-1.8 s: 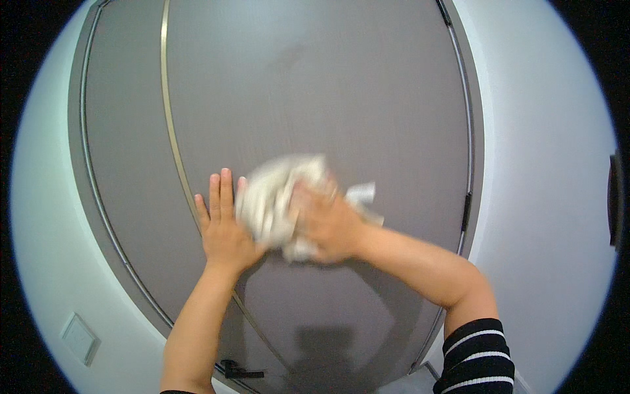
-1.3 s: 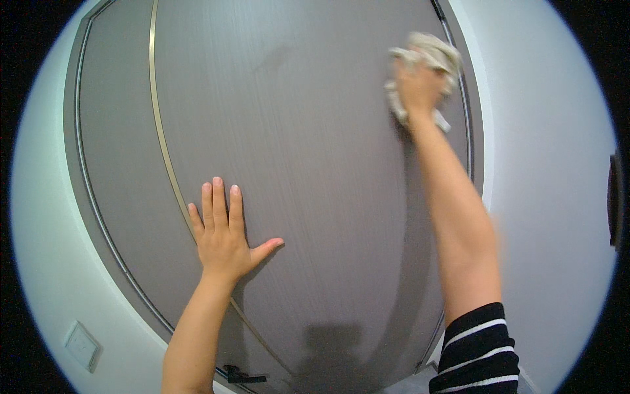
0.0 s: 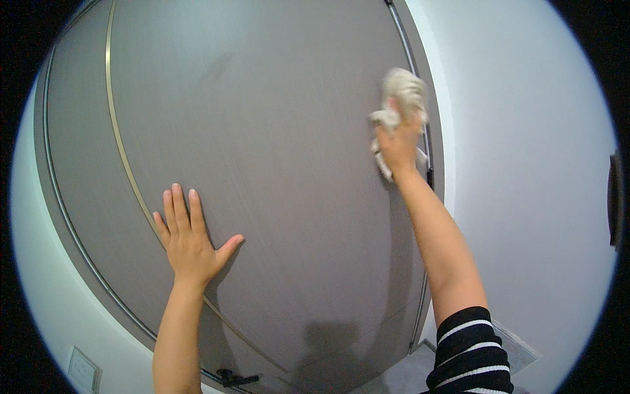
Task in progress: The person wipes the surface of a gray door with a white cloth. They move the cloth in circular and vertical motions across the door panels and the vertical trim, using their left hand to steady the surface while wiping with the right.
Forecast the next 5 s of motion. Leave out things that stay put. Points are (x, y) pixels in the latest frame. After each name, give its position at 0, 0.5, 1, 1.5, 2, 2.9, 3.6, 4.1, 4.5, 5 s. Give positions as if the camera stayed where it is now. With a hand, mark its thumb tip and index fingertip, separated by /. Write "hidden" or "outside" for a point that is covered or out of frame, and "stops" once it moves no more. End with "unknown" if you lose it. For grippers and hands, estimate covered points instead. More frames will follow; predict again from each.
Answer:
white cloth: (402, 113) (293, 239) (331, 225) (319, 88) (327, 279) (277, 121) (252, 205) (191, 129) (205, 191) (140, 193)
right hand: (370, 131)/(390, 103) (302, 262)/(288, 244) (325, 267)/(320, 238) (284, 129)/(291, 86) (307, 297)/(306, 270) (264, 162)/(265, 133) (248, 238)/(240, 210) (198, 175)/(191, 146) (214, 225)/(203, 201) (162, 223)/(156, 212)

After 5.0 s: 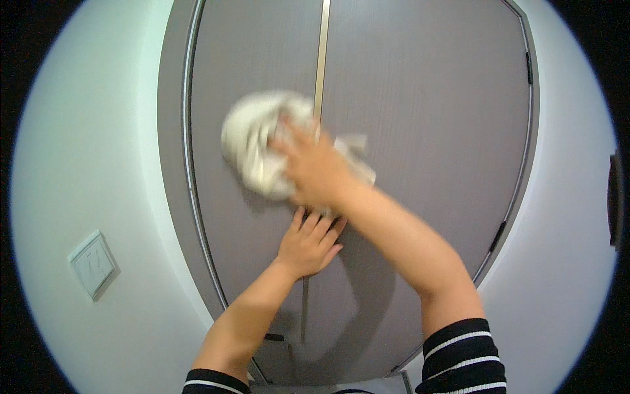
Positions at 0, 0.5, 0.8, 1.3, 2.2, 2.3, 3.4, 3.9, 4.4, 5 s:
white cloth: (276, 144) (281, 30) (203, 193) (344, 28) (393, 69) (384, 88) (395, 311) (477, 73) (395, 300) (496, 118)
left hand: (336, 257)/(340, 234) (292, 247)/(296, 218) (288, 257)/(291, 230) (285, 255)/(288, 227) (340, 243)/(345, 207) (343, 243)/(347, 207) unknown
right hand: (290, 186)/(287, 171) (288, 70)/(277, 50) (232, 207)/(220, 201) (317, 22)/(319, 6) (380, 102)/(369, 73) (379, 128)/(370, 103) (363, 312)/(382, 293) (446, 64)/(468, 40) (365, 304)/(382, 283) (462, 120)/(483, 98)

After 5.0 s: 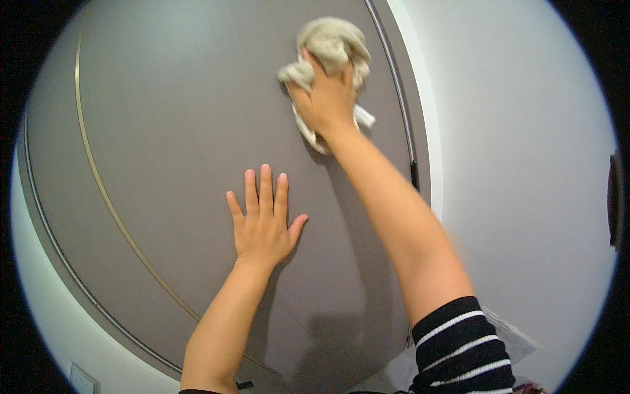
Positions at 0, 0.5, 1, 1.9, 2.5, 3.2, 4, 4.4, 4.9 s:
white cloth: (328, 67) (364, 259) (380, 44) (384, 136) (401, 285) (367, 327) (347, 328) (324, 296) (322, 339)
right hand: (289, 90)/(304, 55) (337, 277)/(344, 250) (338, 43)/(361, 21) (346, 166)/(363, 130) (394, 268)/(402, 270) (364, 309)/(377, 312) (326, 324)/(349, 317) (290, 298)/(319, 286) (293, 341)/(314, 330)

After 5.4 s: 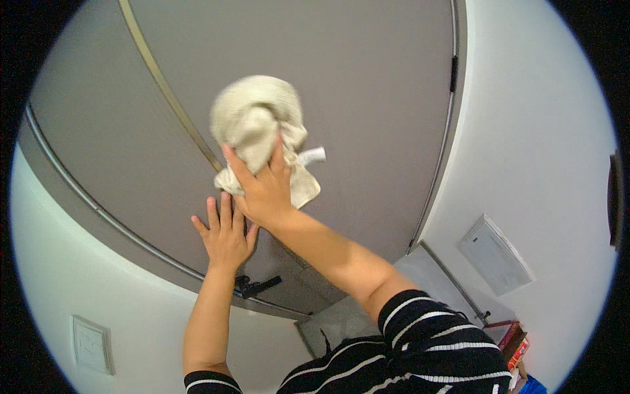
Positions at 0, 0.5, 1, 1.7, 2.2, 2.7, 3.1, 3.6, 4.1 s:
white cloth: (262, 133) (300, 253) (218, 237) (142, 213) (133, 214) (220, 258) (242, 109) (307, 220) (268, 227)
left hand: (256, 221)/(237, 195) (260, 244)/(248, 223) (287, 273)/(261, 257) (291, 284)/(268, 268) (290, 291)/(271, 274) (286, 301)/(273, 286) (270, 284)/(248, 266) (291, 269)/(263, 252) (298, 273)/(273, 253)
right hand: (238, 189)/(235, 152) (316, 262)/(311, 258) (241, 243)/(224, 239) (169, 232)/(149, 228) (157, 224)/(140, 213) (239, 256)/(226, 253) (254, 168)/(229, 156) (322, 221)/(308, 220) (294, 232)/(277, 227)

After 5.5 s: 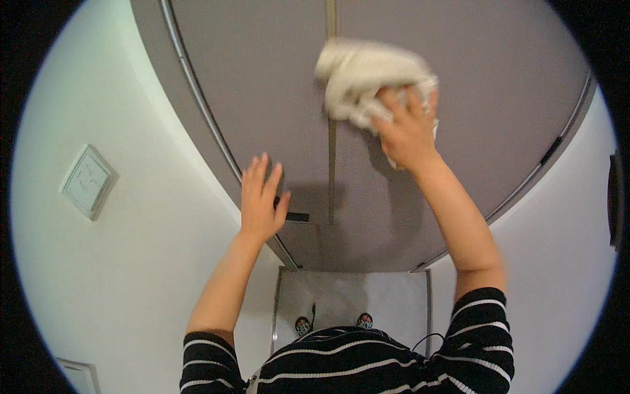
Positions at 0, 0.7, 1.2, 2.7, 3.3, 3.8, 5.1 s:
white cloth: (376, 87) (385, 232) (418, 221) (471, 206) (497, 181) (428, 232) (287, 171)
left hand: (287, 196)/(282, 167) (344, 208)/(347, 186) (343, 204)/(348, 182) (406, 198)/(423, 170) (398, 202)/(420, 184) (405, 206)/(429, 185) (294, 217)/(290, 188)
right hand: (375, 137)/(366, 125) (380, 217)/(393, 224) (400, 207)/(407, 214) (449, 189)/(461, 195) (475, 174)/(494, 180) (435, 216)/(428, 218) (312, 182)/(300, 174)

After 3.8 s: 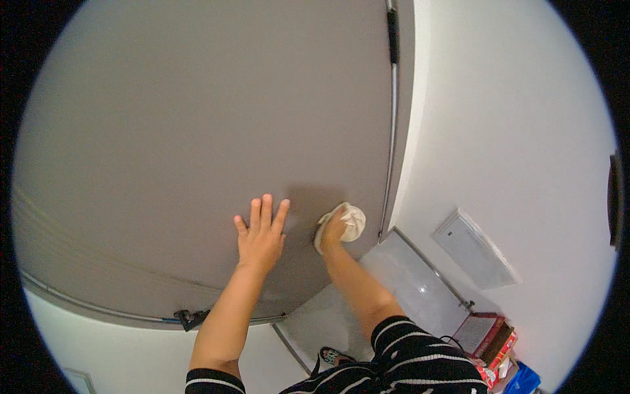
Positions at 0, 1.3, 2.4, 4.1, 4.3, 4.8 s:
white cloth: (344, 224) (175, 288) (49, 250) hidden hidden hidden
left hand: (281, 239)/(282, 206) (210, 316)/(188, 298) (167, 338)/(150, 332) (96, 253)/(63, 245) stops
right hand: (336, 206)/(335, 209) (195, 283)/(184, 283) (71, 276)/(55, 264) unknown

